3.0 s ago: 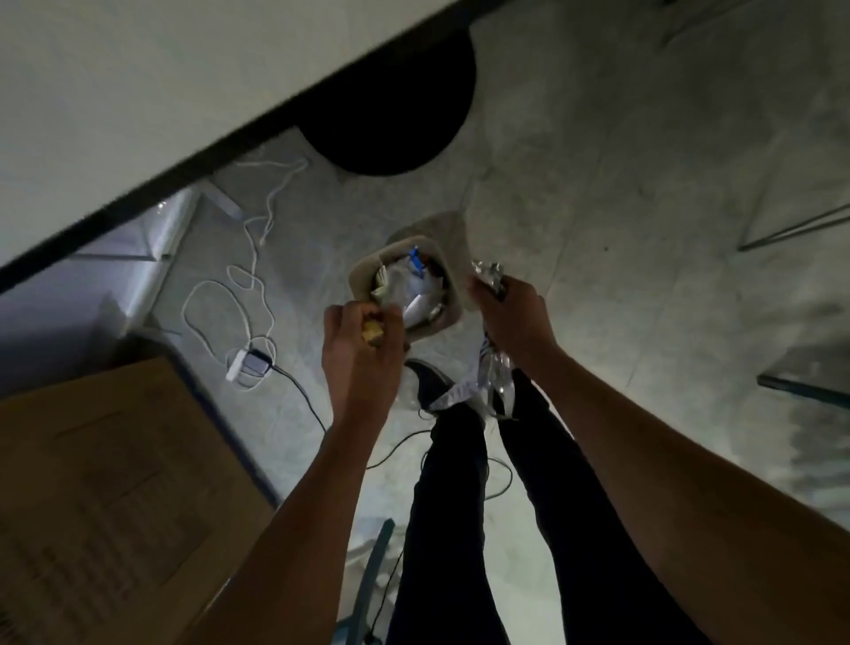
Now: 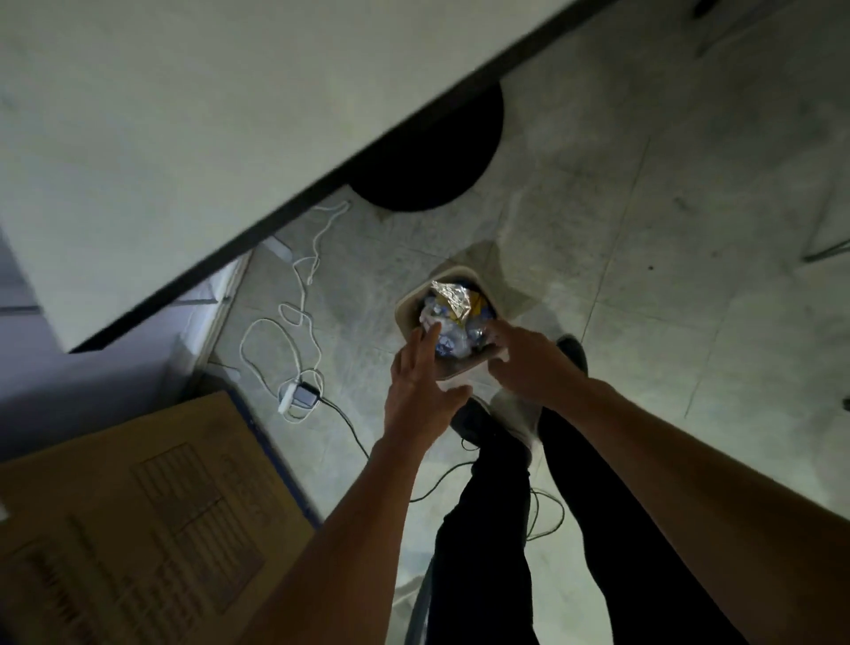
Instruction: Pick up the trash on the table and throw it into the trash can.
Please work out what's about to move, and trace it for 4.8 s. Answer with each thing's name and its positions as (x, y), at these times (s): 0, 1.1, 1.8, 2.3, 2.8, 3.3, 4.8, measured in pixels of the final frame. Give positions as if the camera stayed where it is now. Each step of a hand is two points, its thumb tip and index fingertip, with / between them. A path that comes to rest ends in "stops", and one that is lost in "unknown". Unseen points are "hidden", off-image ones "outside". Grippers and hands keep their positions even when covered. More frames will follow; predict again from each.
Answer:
left hand: (469, 387)/(433, 316) (184, 567)/outside unknown

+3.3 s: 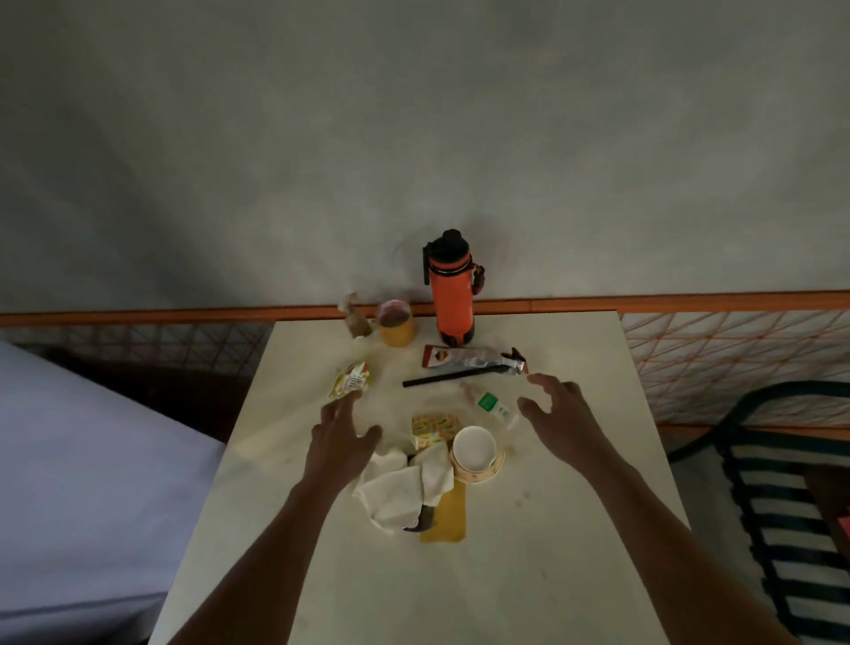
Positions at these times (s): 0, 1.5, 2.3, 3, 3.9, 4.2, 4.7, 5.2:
crumpled green and white wrapper: (351, 380) (376, 398) (379, 425) (382, 457) (380, 578) (385, 640) outside outside
yellow patterned wrapper: (433, 428) (433, 428) (440, 426) (401, 429) (413, 533) (426, 585) outside outside
red and white snack wrapper: (469, 358) (484, 369) (523, 428) (461, 408) (493, 459) (504, 536) outside outside
black straw: (454, 375) (482, 357) (550, 410) (469, 397) (491, 461) (502, 538) outside outside
patterned paper cup: (474, 453) (474, 453) (474, 453) (472, 454) (500, 505) (507, 578) outside outside
left hand: (379, 428)/(357, 391) (379, 402)/(374, 396) (423, 439)/(425, 424) (388, 454)/(388, 438) (399, 577)/(394, 551) (405, 640)/(402, 610) outside outside
right hand: (521, 398)/(528, 374) (524, 378)/(518, 370) (555, 465)/(551, 466) (465, 441)/(493, 428) (488, 533)/(526, 482) (493, 624)/(542, 561) outside outside

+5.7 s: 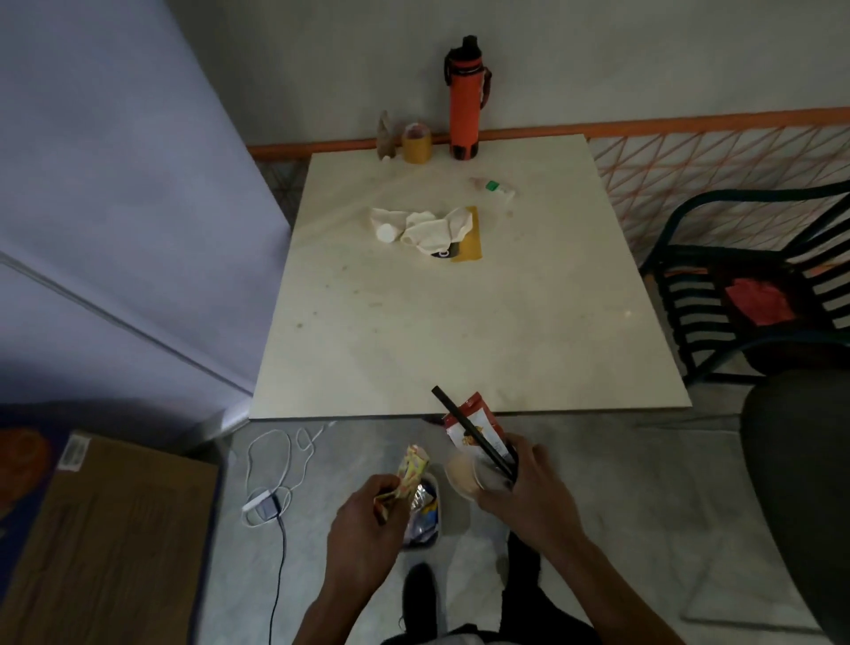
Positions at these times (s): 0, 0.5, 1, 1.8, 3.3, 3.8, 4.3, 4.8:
crumpled green and white wrapper: (384, 503) (312, 566) (336, 624) (271, 560) hidden hidden hidden (399, 533)
yellow patterned wrapper: (412, 469) (341, 537) (371, 598) (300, 552) hidden hidden (401, 499) (397, 508)
red and white snack wrapper: (474, 427) (443, 521) (463, 581) (396, 570) (413, 486) (415, 488) stops
black straw: (473, 432) (443, 525) (460, 578) (394, 577) (407, 481) (406, 483) (405, 484) (409, 495)
patterned paper cup: (467, 475) (435, 568) (441, 621) (366, 616) hidden hidden hidden hidden
left hand: (403, 503)/(403, 492) (337, 563)/(331, 562) (357, 636)/(361, 628) (284, 570)/(288, 568) (402, 509)/(399, 505) unknown
right hand: (470, 491)/(498, 442) (426, 593)/(471, 537) outside/(482, 600) (348, 619)/(399, 613) (406, 518)/(427, 504) unknown

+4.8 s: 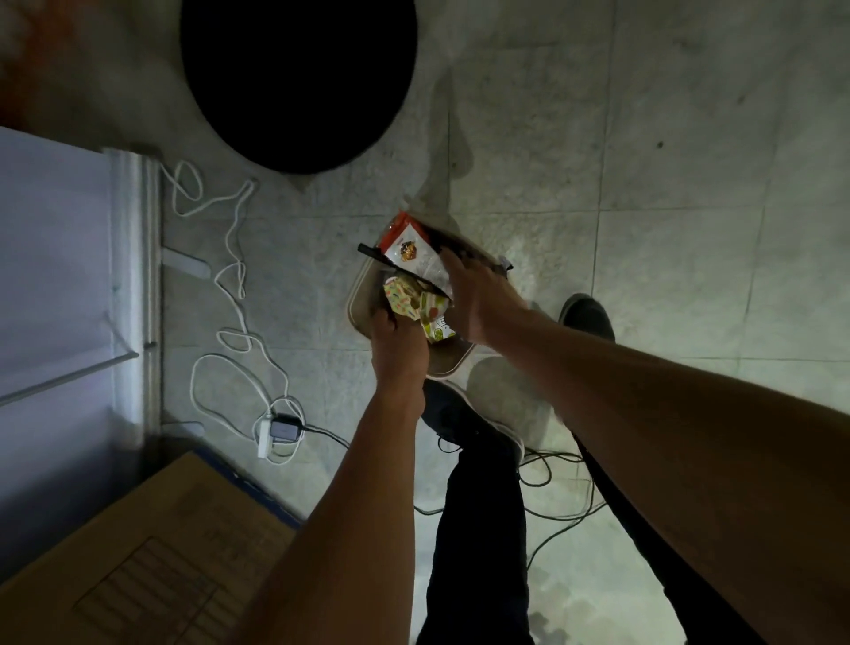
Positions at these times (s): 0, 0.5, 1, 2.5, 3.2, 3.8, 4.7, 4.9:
left hand: (412, 326)/(406, 304) (410, 417)/(375, 349) outside/(203, 586) unknown
right hand: (447, 308)/(450, 247) (481, 405)/(462, 350) unknown

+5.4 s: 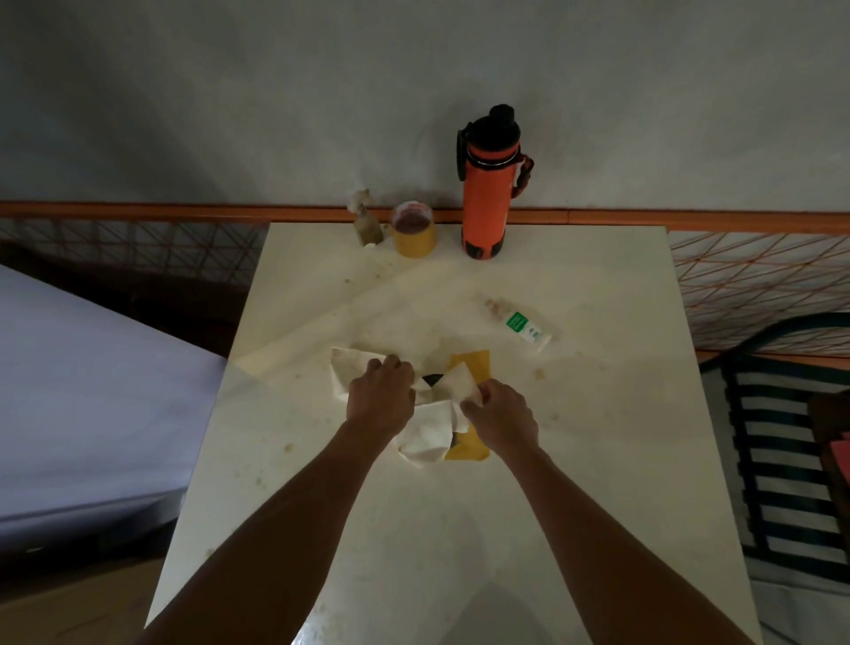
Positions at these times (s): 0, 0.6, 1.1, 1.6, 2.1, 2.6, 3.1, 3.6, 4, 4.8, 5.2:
crumpled white tissue: (352, 368) (368, 377) (371, 386) (363, 385) (353, 410) (414, 420) (423, 419) (422, 421) (423, 420) (409, 517) (398, 565)
crumpled white tissue: (440, 414) (448, 406) (436, 410) (421, 422) (422, 420) (478, 412) (496, 332) (499, 342) (497, 381) (496, 539) (500, 598)
small bottle with green label: (519, 324) (519, 324) (519, 324) (519, 324) (519, 324) (519, 324) (519, 324) hidden hidden (510, 497) (511, 551)
left hand: (412, 386)/(406, 378) (355, 354)/(349, 342) (365, 376)/(339, 344) (369, 380)/(326, 354) (357, 398)/(346, 397) (424, 410)/(389, 397) (425, 413)/(394, 396) (420, 413)/(394, 397) (422, 412)/(394, 396) (404, 545)/(374, 503) (390, 620)/(358, 577)
right hand: (465, 400)/(477, 395) (475, 404)/(474, 408) (450, 407)/(468, 394) (442, 392)/(472, 385) (423, 424)/(454, 396) (483, 427)/(495, 423) (503, 340)/(528, 299) (506, 349)/(530, 320) (505, 388)/(524, 373) (504, 560)/(507, 520) (515, 631)/(518, 597)

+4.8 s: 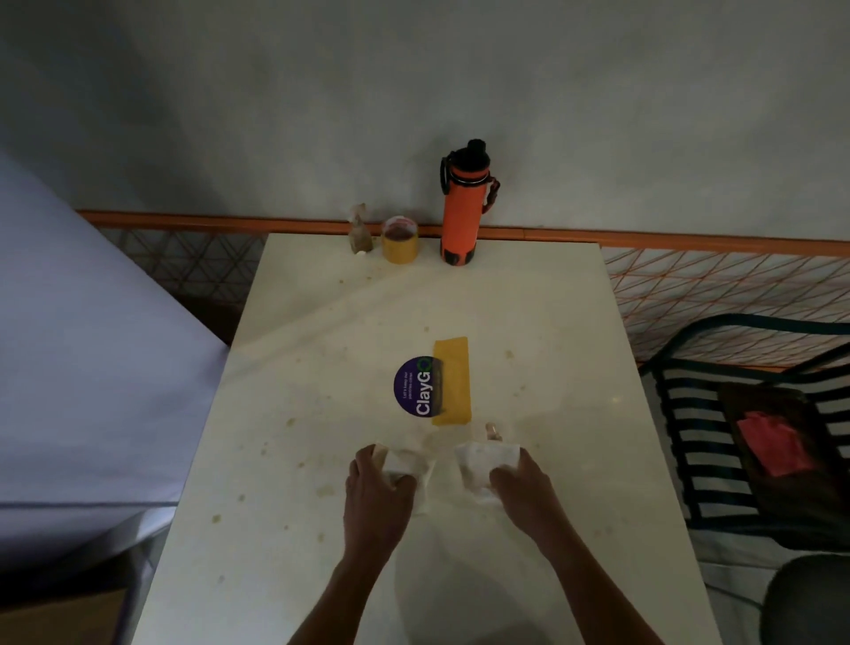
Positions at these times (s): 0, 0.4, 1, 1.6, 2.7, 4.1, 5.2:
crumpled white tissue: (405, 472) (401, 520) outside outside outside outside hidden
crumpled white tissue: (485, 468) (492, 512) outside outside outside outside outside
small bottle with green label: (494, 434) (499, 471) (523, 644) outside outside outside hidden
left hand: (408, 480)/(380, 449) (402, 532)/(372, 500) outside outside outside outside outside
right hand: (493, 475)/(492, 455) (505, 527)/(505, 507) outside outside outside outside outside

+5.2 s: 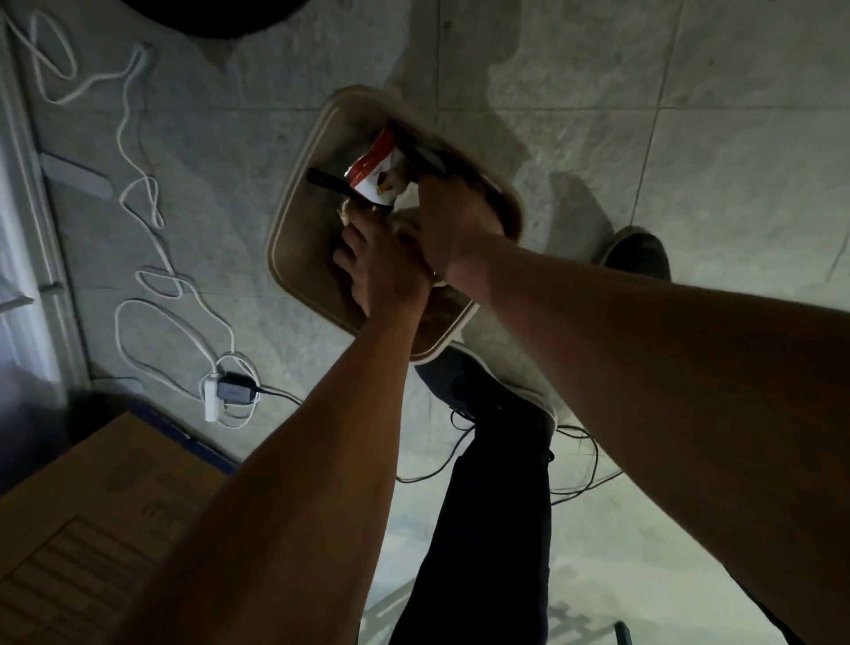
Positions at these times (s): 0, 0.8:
left hand: (418, 229)/(357, 207) (427, 275)/(329, 224)
right hand: (419, 201)/(418, 189) (395, 238)/(432, 140)

